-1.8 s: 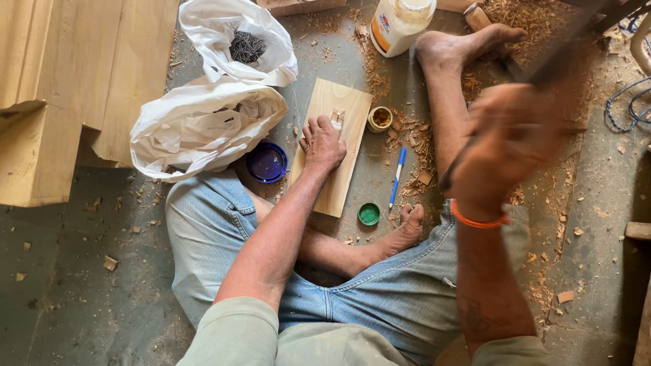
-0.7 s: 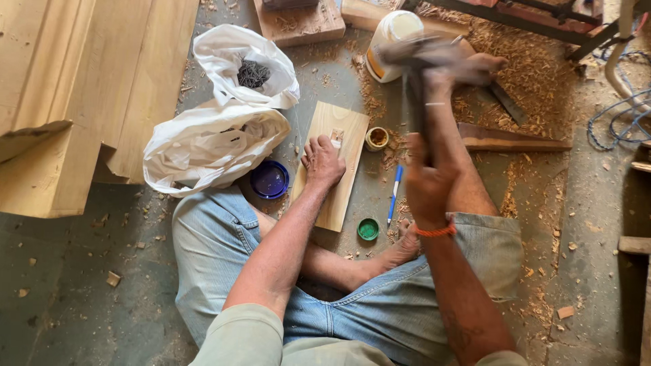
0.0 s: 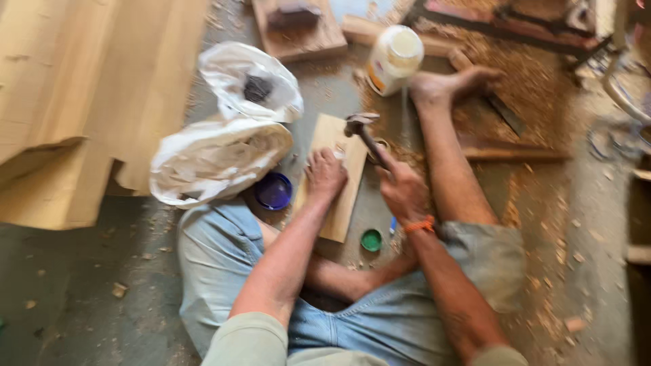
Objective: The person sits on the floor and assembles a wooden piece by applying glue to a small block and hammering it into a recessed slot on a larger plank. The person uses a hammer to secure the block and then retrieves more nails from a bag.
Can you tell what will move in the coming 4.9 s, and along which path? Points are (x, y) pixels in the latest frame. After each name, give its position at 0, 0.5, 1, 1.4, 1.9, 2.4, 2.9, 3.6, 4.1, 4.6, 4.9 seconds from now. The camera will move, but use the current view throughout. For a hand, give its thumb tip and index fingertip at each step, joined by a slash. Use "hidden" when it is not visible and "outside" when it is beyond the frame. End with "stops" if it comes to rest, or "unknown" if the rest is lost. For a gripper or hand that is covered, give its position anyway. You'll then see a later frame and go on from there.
claw hammer with dark handle: (374, 147) (377, 135) (406, 147) (411, 168) stops
light wooden plank with handle block: (332, 178) (330, 172) (331, 179) (326, 172) (328, 182) (342, 153) (324, 171) stops
large cream-white plastic bag: (220, 161) (220, 161) (220, 161) (220, 161) (220, 161) (220, 161) (220, 161) (198, 157) (209, 159) stops
left hand: (341, 165)/(327, 150) (342, 166)/(328, 152) (344, 169)/(327, 156) (305, 226)/(296, 219) (324, 231)/(296, 220) (313, 117)/(321, 88) (322, 105)/(324, 101) (291, 145)/(281, 140) (379, 134)/(381, 131) (374, 139)/(376, 133) (370, 137)/(369, 125)
right hand: (379, 163)/(381, 137) (385, 166)/(388, 140) (403, 168)/(415, 145) (383, 145)/(383, 126) (336, 123)/(339, 114) (370, 216)/(368, 213) (336, 234)/(329, 238) (360, 204)/(359, 197) (391, 185)/(390, 179) stops

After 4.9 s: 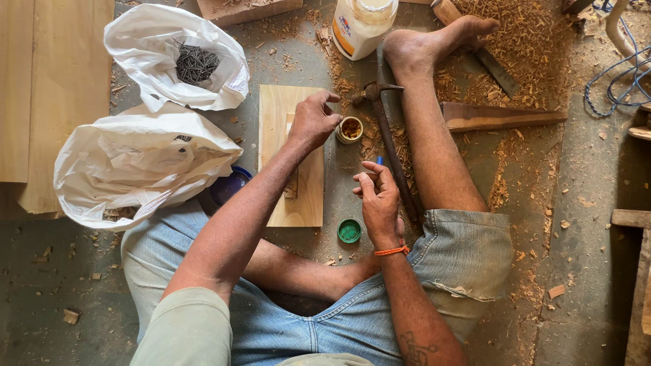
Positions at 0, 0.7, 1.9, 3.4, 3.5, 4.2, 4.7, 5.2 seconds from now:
claw hammer with dark handle: (388, 140) (388, 140) (381, 121) (353, 123) (354, 128) (343, 127) (335, 140) (355, 89)
left hand: (338, 115)/(336, 98) (331, 114)/(330, 94) (282, 114)/(276, 83) (301, 146)/(261, 109) (298, 145)/(261, 111) (297, 143)/(271, 118) (298, 143)/(272, 118) (295, 144)/(254, 110)
right hand: (363, 176)/(363, 164) (360, 176)/(359, 166) (369, 146)/(382, 130) (340, 149)/(348, 113) (343, 154)/(353, 121) (330, 154)/(338, 120) (318, 150)/(325, 122) (332, 129)/(343, 95)

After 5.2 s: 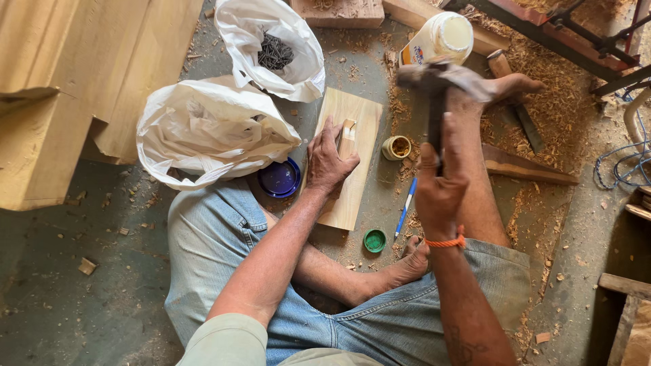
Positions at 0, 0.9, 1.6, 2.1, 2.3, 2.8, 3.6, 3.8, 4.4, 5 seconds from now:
claw hammer with dark handle: (436, 122) (473, 105) (390, 136) (370, 145) (428, 115) (433, 127) (445, 135) (398, 129) (371, 146) (399, 139)
left hand: (354, 155)/(327, 116) (355, 157)/(332, 123) (355, 156)/(333, 122) (353, 155)/(329, 117) (353, 158)/(328, 117) (354, 160)/(330, 120) (357, 160)/(334, 119) (357, 159)/(334, 120) (357, 160)/(331, 119) (357, 160)/(339, 124)
right hand: (419, 150)/(443, 125) (440, 150)/(459, 123) (388, 163)/(379, 131) (374, 166)/(378, 136) (410, 161)/(433, 136) (413, 158)/(435, 135) (413, 162)/(435, 143) (394, 158)/(408, 129) (383, 172)/(384, 143) (392, 161)/(407, 134)

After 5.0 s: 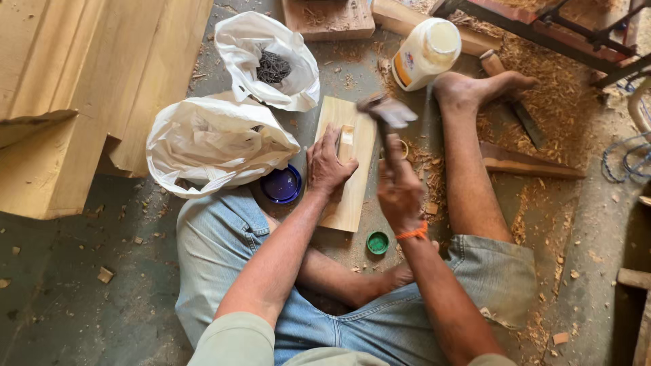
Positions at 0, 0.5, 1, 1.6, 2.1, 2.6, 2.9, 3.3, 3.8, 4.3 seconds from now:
claw hammer with dark handle: (389, 137) (396, 198) (443, 192) (367, 184) (367, 178) (387, 172) (360, 191) (368, 191) (573, 264) hidden
light wooden plank with handle block: (342, 164) (344, 139) (344, 134) (344, 139) (349, 139) (347, 141) (344, 141) (346, 142) (351, 144) (351, 148)
left hand: (354, 162)/(335, 129) (360, 131)/(339, 89) (360, 128)/(341, 80) (360, 129)/(341, 80) (361, 133)/(340, 86) (362, 134)/(339, 87) (363, 132)/(338, 84) (363, 132)/(338, 83) (364, 132)/(344, 131) (364, 134)/(350, 114)
right hand: (384, 159)/(395, 132) (396, 227)/(406, 195) (421, 215)/(451, 190) (376, 210)/(378, 180) (375, 202)/(375, 172) (390, 209)/(397, 181) (373, 215)/(371, 183) (372, 212)/(375, 184) (592, 263)/(577, 258) (562, 261)/(561, 257)

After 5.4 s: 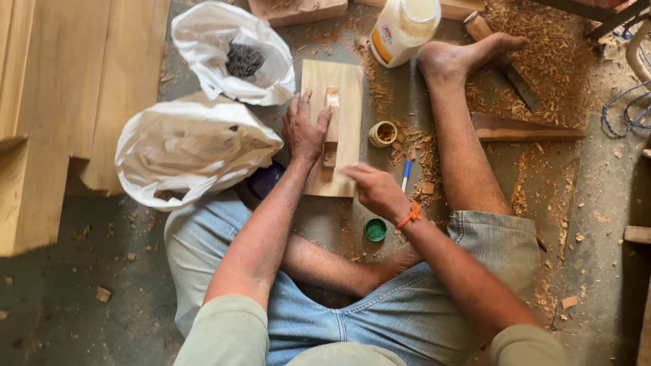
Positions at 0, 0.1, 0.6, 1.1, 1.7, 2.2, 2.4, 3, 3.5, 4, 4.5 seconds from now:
light wooden plank with handle block: (331, 128) (334, 125) (330, 123) (333, 123) (327, 121) (333, 132) (336, 133) (319, 231) (318, 232) (307, 231) (302, 224)
left hand: (330, 110)/(308, 91) (331, 108)/(308, 89) (331, 105)/(302, 90) (330, 106)/(304, 93) (315, 107)/(297, 92) (361, 190)/(309, 150) (364, 193)/(318, 151) (334, 307)/(325, 207) (331, 306)/(323, 204) (280, 315)/(316, 247) (291, 317)/(336, 291)
right hand: (354, 179)/(336, 169) (361, 179)/(348, 157) (343, 174)/(322, 152) (351, 169)/(328, 154) (350, 160)/(324, 154) (370, 155)/(365, 129) (373, 179)/(369, 157) (358, 229)/(331, 207) (360, 238)/(328, 226) (372, 200)/(344, 183) (351, 201)/(342, 192)

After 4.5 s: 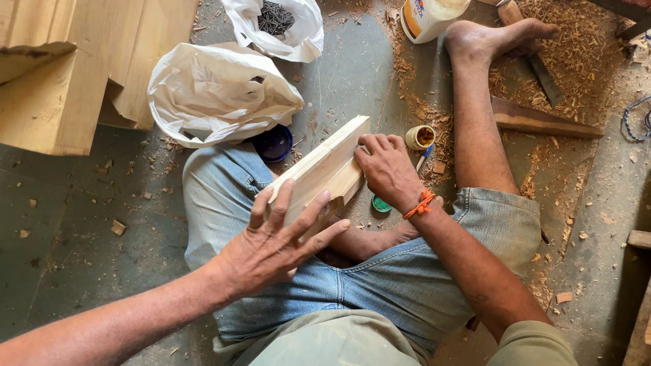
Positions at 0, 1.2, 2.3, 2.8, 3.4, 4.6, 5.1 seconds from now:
light wooden plank with handle block: (318, 178) (332, 188) (352, 115) (346, 82) stops
large cream-white plastic bag: (223, 95) (223, 95) (223, 95) (231, 83) (218, 75) (226, 89) (235, 88)
left hand: (299, 254)/(346, 224) (337, 258)/(345, 179) (369, 186)/(346, 127) (227, 106)/(223, 89) (188, 96)/(191, 91) (205, 123)/(197, 133) (216, 112)/(203, 111)
right hand: (368, 161)/(361, 152) (366, 203)/(346, 180) (372, 159)/(390, 135) (323, 137)/(323, 131) (259, 93)/(245, 81) (225, 107)/(218, 96) (235, 116)/(237, 87)

